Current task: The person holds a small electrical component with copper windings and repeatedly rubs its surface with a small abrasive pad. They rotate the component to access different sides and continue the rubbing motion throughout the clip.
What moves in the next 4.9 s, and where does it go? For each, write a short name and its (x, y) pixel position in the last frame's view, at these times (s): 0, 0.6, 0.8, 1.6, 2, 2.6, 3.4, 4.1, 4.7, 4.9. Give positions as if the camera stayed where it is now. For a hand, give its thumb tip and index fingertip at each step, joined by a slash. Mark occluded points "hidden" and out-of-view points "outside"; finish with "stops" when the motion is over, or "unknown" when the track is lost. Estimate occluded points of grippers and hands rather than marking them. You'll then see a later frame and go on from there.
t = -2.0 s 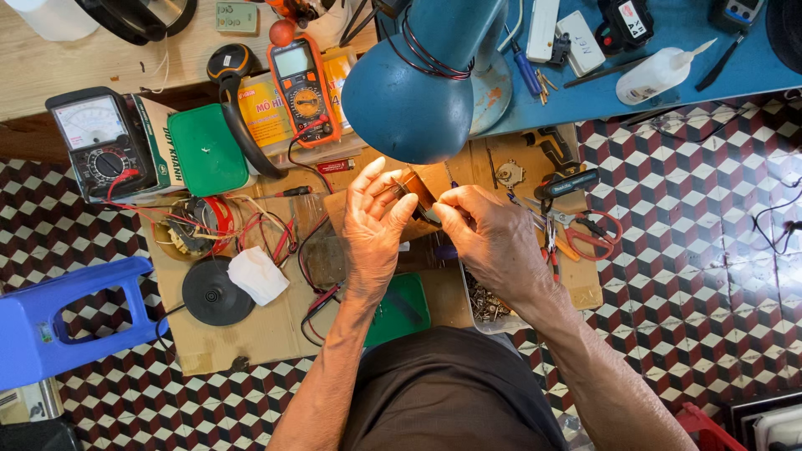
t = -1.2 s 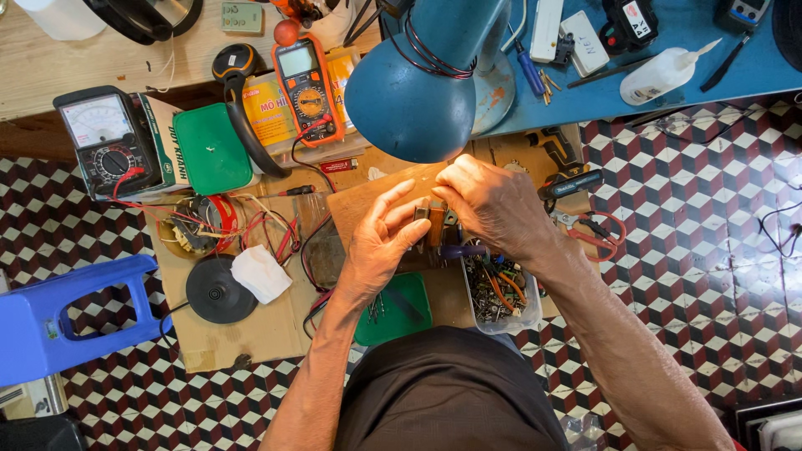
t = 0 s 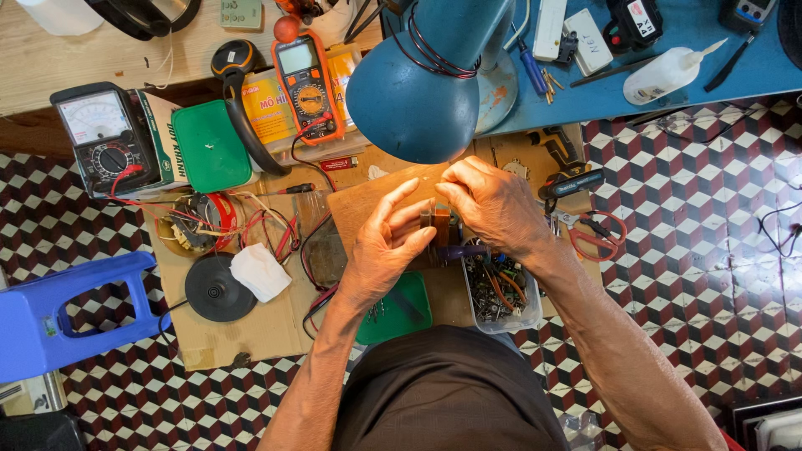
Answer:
small copper-wound transformer coil: (439, 225) (438, 224) (436, 225) (433, 207) (432, 203) (437, 203) (442, 216) (447, 220) stops
left hand: (429, 234)/(417, 183) (427, 239)/(413, 184) (427, 237)/(410, 181) (416, 211)/(395, 164) (414, 207)/(394, 169) (418, 204)/(400, 168) (430, 219)/(410, 170) (432, 221)/(416, 178) stops
right hand: (443, 187)/(449, 183) (442, 195)/(444, 202) (440, 197)/(443, 203) (449, 208)/(441, 213) (450, 213)/(441, 219) (452, 216)/(441, 222) (452, 163)/(454, 158) (462, 140)/(464, 135) stops

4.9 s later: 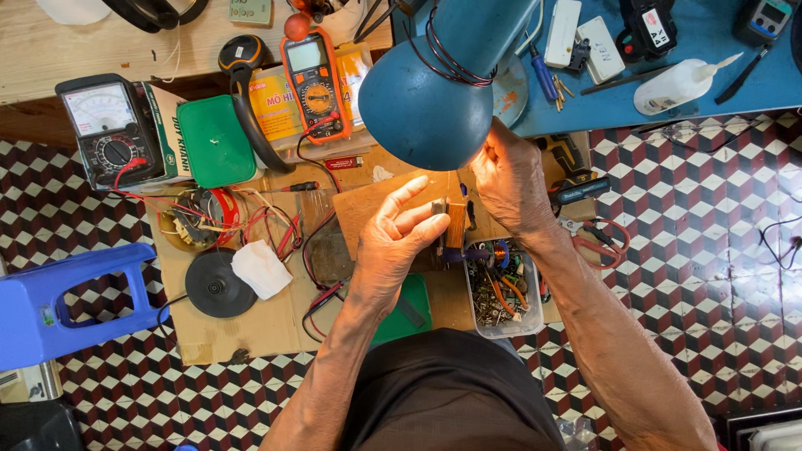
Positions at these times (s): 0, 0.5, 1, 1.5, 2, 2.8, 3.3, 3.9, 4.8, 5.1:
small copper-wound transformer coil: (454, 222) (452, 219) (449, 222) (452, 224) (454, 224) (434, 201) (430, 193) (430, 194) (430, 192) (424, 190)
left hand: (439, 224)/(426, 181) (436, 220)/(422, 178) (439, 226)/(423, 175) (447, 239)/(427, 176) (447, 240)/(430, 179) (415, 206)/(400, 163) (404, 193)/(401, 168) (413, 193)/(398, 159) (412, 190)/(401, 160) (404, 189)/(395, 159)
right hand: (471, 139)/(470, 132) (472, 140)/(480, 145) (452, 171)/(450, 163) (455, 178)/(459, 181) (453, 172)/(455, 173) (459, 207)/(452, 211) (453, 220)/(451, 222) (451, 221)/(458, 197) (456, 222)/(464, 197) (455, 226)/(460, 223)

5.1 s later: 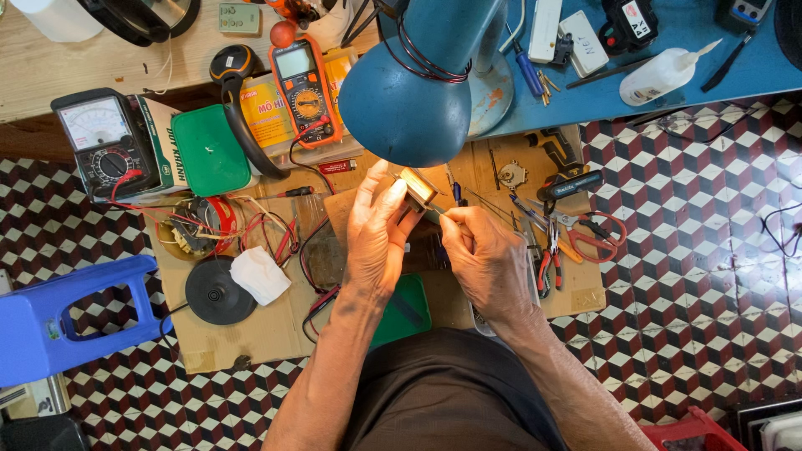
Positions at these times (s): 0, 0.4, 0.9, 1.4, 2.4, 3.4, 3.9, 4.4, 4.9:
small copper-wound transformer coil: (416, 190) (417, 190) (422, 193) (420, 194) (435, 231) (436, 235) (440, 233) (436, 235) (433, 239)
left hand: (394, 190)/(386, 161) (394, 190)/(387, 162) (408, 195)/(389, 159) (402, 194)/(388, 162) (426, 232)/(420, 191) (424, 239)/(420, 196) (426, 242)/(419, 194) (422, 240)/(412, 188) (422, 246)/(404, 187)
right hand: (446, 224)/(451, 221) (442, 226)/(450, 225) (450, 220)/(456, 218) (449, 224)/(456, 223) (443, 208)/(457, 202) (440, 199)/(449, 192) (447, 192)/(456, 187) (450, 181)/(459, 178) (443, 181)/(450, 179)

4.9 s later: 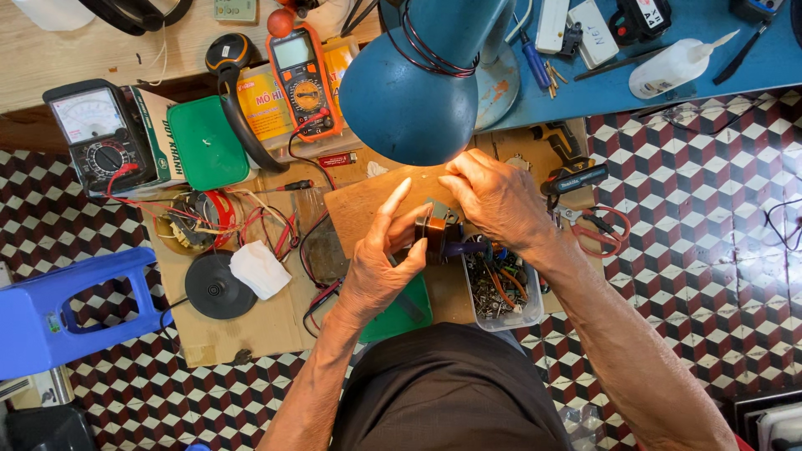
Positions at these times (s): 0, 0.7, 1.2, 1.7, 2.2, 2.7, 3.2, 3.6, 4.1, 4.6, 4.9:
small copper-wound transformer coil: (435, 237) (434, 233) (435, 234) (427, 211) (417, 197) (408, 191) (411, 194) (420, 197) (425, 196) (432, 204) (434, 210)
left hand: (424, 243)/(405, 183) (421, 249)/(402, 188) (424, 251)/(405, 190) (409, 213)/(394, 174) (395, 199)/(386, 173) (386, 193)/(389, 177) (389, 195)/(392, 174) (402, 202)/(381, 171) (416, 205)/(386, 166) (430, 210)/(399, 159) (428, 213)/(403, 162)
right hand: (445, 178)/(453, 175) (441, 195)/(449, 190) (444, 201)/(452, 199) (447, 223)/(449, 224) (443, 226)/(445, 216) (435, 226)/(445, 190) (440, 227)/(438, 201) (452, 217)/(453, 201) (450, 227)/(445, 208) (456, 212)/(457, 202) (456, 204)/(454, 192)

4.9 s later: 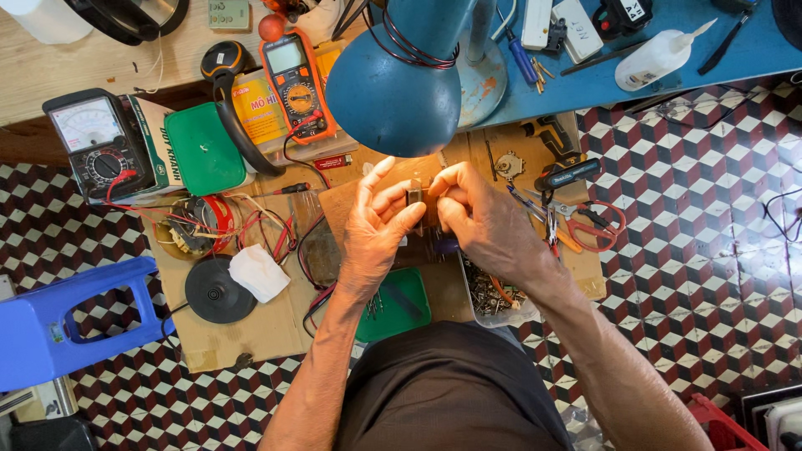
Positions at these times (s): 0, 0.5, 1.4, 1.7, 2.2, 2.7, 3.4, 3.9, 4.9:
small copper-wound transformer coil: (424, 207) (417, 223) (415, 218) (419, 223) (414, 224) (421, 226) (426, 226) (421, 229) (407, 235)
left hand: (418, 209)/(392, 161) (407, 220)/(406, 187) (414, 218)/(422, 193) (416, 224)/(428, 199) (409, 223)/(422, 200) (413, 225)/(419, 202) (420, 226)/(426, 204) (417, 236)/(426, 203) (404, 237)/(415, 207)
right hand: (443, 199)/(441, 187) (427, 208)/(433, 196) (430, 201)/(436, 199) (431, 202)/(436, 193) (442, 209)/(448, 204) (454, 218)/(437, 212) (460, 219)/(447, 212) (432, 209)/(432, 211) (431, 215)/(437, 231)

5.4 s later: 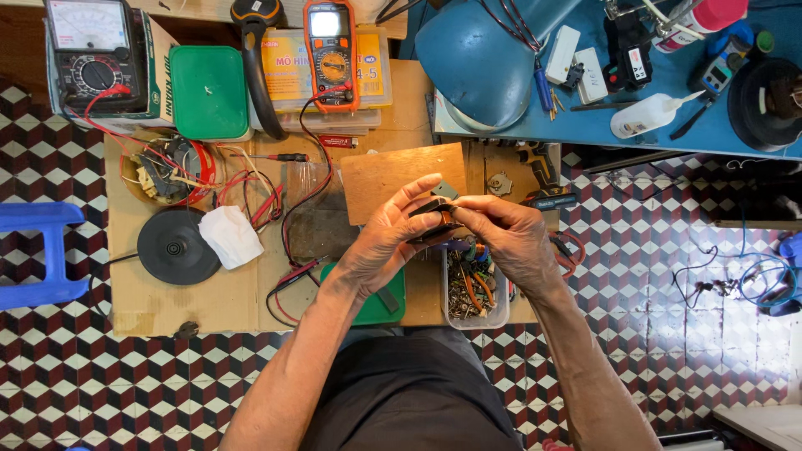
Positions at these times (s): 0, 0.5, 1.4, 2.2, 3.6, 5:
small copper-wound transformer coil: (435, 222) (441, 223) (433, 228) (411, 213) (393, 213) (383, 212)
left hand: (430, 218)/(438, 179) (426, 222)/(446, 196) (415, 228)/(432, 209) (398, 212)/(410, 193) (374, 200)/(398, 190) (371, 203)/(390, 186)
right hand: (463, 215)/(455, 204) (460, 204)/(452, 198) (446, 205)/(443, 195) (426, 196)/(420, 197) (416, 200)/(412, 203) (415, 203)/(417, 213)

